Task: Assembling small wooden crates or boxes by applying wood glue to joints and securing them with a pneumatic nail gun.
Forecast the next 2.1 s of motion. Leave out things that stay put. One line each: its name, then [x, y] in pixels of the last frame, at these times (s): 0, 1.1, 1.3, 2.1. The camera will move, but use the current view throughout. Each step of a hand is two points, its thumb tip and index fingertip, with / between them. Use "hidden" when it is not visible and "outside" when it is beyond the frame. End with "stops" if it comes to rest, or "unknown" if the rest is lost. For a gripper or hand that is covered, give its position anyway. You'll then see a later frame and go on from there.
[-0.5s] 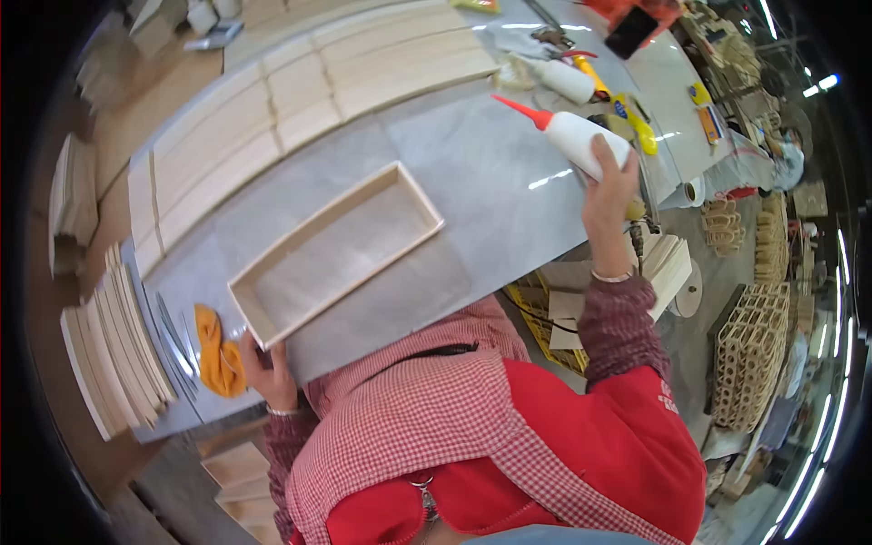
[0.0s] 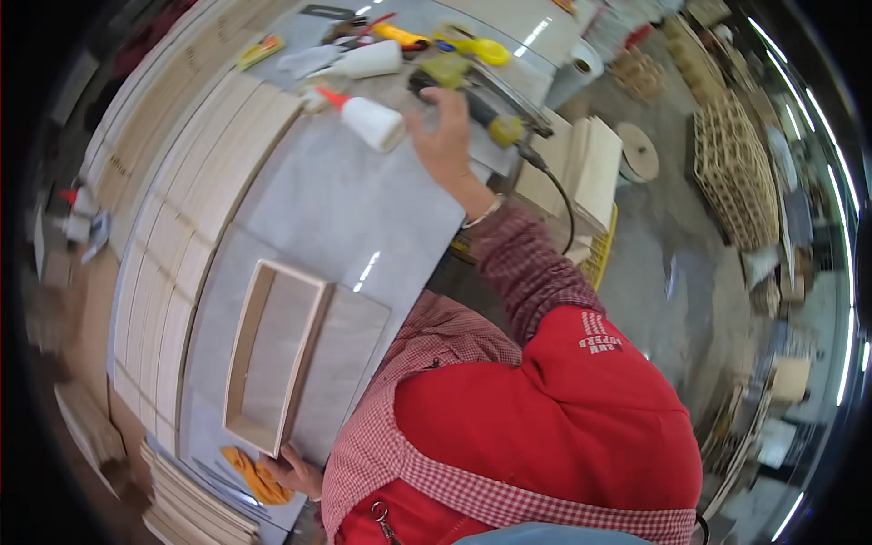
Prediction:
thin rectangular wooden panel: hidden [367, 179] [314, 343] [270, 334]
left hand: [283, 446]/[262, 442] [298, 400]/[249, 377] [361, 379]/[334, 317] [310, 350]/[268, 299]
right hand: [419, 115]/[439, 93] [438, 145]/[381, 167] [335, 297]/[307, 295] [346, 276]/[332, 271]

